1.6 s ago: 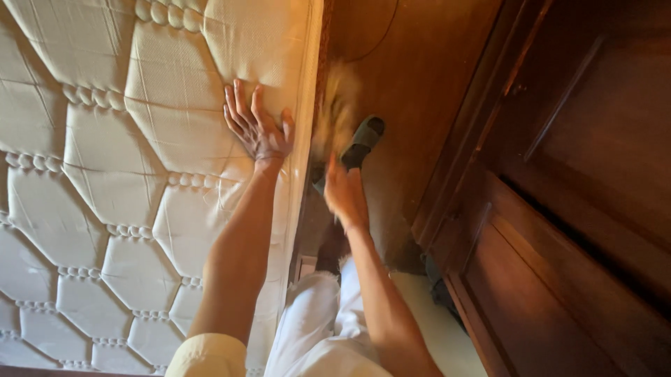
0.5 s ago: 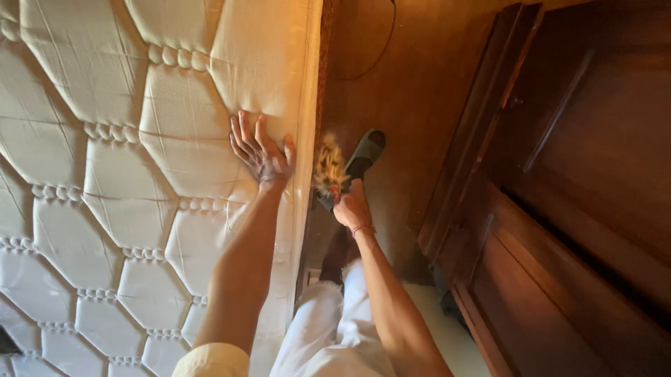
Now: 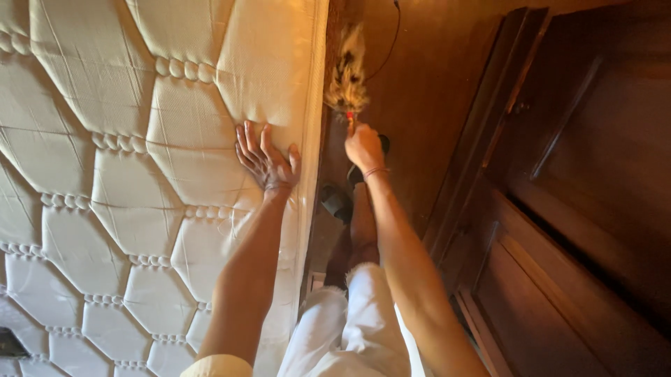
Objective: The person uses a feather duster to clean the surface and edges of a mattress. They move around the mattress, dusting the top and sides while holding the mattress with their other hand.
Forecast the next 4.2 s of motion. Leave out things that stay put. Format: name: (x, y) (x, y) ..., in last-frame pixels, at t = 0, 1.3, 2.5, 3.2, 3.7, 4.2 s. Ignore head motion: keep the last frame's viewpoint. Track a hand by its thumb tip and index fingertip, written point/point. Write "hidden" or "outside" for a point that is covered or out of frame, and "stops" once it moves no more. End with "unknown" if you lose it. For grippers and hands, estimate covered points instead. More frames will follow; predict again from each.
feather duster: (348, 80) (336, 104) outside (351, 35) outside outside
left hand: (294, 144)/(266, 124) (294, 146)/(267, 126) (295, 143)/(267, 125) (287, 136)/(262, 119) outside outside
right hand: (351, 121)/(350, 118) (329, 188)/(329, 176) (365, 58)/(364, 51) (355, 86)/(355, 91) (373, 19)/(362, 20) outside

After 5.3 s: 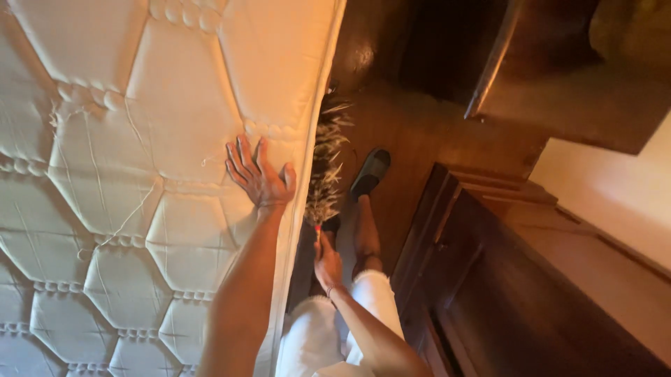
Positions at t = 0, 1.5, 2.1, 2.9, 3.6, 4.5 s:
feather duster: (326, 171) (356, 56) (352, 56) (333, 152) (362, 43) (333, 157)
right hand: (316, 240)/(317, 226) (336, 135)/(339, 119) (342, 135)/(344, 124) (334, 208)/(330, 198) (338, 123)/(331, 124) (344, 199)/(346, 197)

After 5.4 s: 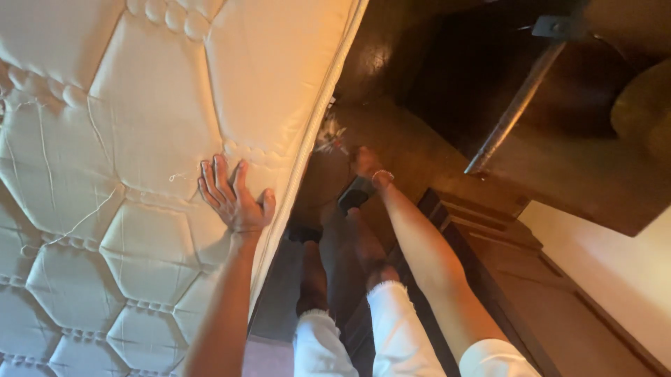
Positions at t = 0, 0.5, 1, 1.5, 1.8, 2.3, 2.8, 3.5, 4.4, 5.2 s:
feather duster: (330, 135) (361, 89) (352, 105) (341, 171) (367, 69) (354, 135) (357, 122) (462, 4) outside outside
left hand: (274, 190)/(246, 160) (275, 190)/(245, 159) (276, 189)/(246, 157) (284, 182)/(255, 151) (281, 183)/(252, 153) (279, 182)/(249, 151) (283, 178)/(254, 146) (283, 176)/(255, 146) outside outside
right hand: (350, 147)/(350, 150) (376, 135)/(375, 133) (369, 150)/(374, 140) (366, 189)/(366, 191) (379, 103)/(380, 103) (376, 195)/(374, 188) (382, 152)/(383, 156) (388, 148)/(390, 136) outside outside

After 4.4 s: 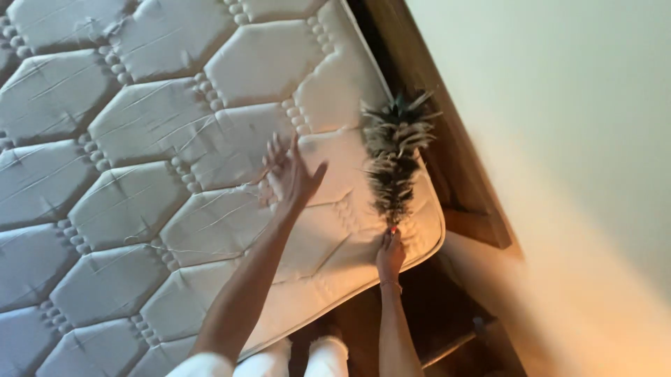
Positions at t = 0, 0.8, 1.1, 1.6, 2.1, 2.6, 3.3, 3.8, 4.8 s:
feather duster: (394, 155) (368, 21) outside outside outside outside (387, 59) (392, 52) outside
left hand: (326, 166)/(294, 136) (334, 122)/(296, 100) (359, 142)/(295, 112) stops
right hand: (386, 233)/(392, 228) (401, 100)/(400, 95) outside (378, 1)/outside (380, 12)/outside (393, 37)/(384, 23) (406, 92)/(399, 87) (420, 88)/(411, 83) outside

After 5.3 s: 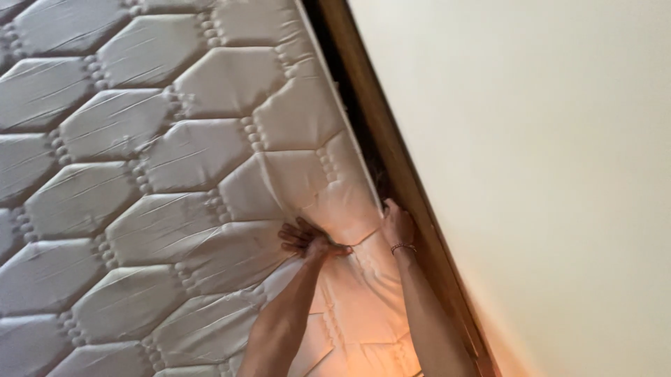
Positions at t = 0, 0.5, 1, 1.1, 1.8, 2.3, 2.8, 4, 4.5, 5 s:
feather duster: (377, 178) (398, 176) (396, 212) (390, 182) (396, 223) (401, 204) (417, 215) (418, 259) (424, 278) (451, 350)
left hand: (354, 250)/(296, 218) (340, 239)/(293, 218) (334, 242)/(322, 235) (322, 231)/(292, 213) (352, 248)/(296, 215) (346, 243)/(294, 216) (334, 315)/(324, 266) (334, 299)/(330, 267) (339, 306)/(330, 267) (340, 327)/(335, 277)
right hand: (386, 211)/(382, 203) (421, 270)/(419, 259) (420, 305)/(418, 302) (417, 273)/(414, 263) (418, 264)/(410, 248) (437, 295)/(429, 275) (463, 324)/(458, 309) (460, 336)/(453, 324) (456, 342)/(453, 333) outside/(468, 376)

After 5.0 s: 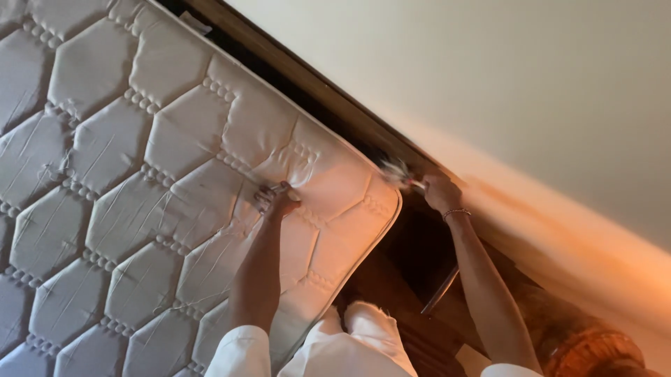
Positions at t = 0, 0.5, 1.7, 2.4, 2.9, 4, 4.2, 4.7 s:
feather duster: (396, 173) (390, 167) (261, 61) (402, 173) (293, 84) (272, 78) (312, 110) (336, 124)
right hand: (424, 182)/(420, 184) (419, 182)/(417, 182) (342, 131)/(341, 139) (431, 242)/(425, 254) (357, 136)/(363, 145) (329, 113)/(336, 124) (348, 136)/(354, 144) (388, 166)/(395, 177)

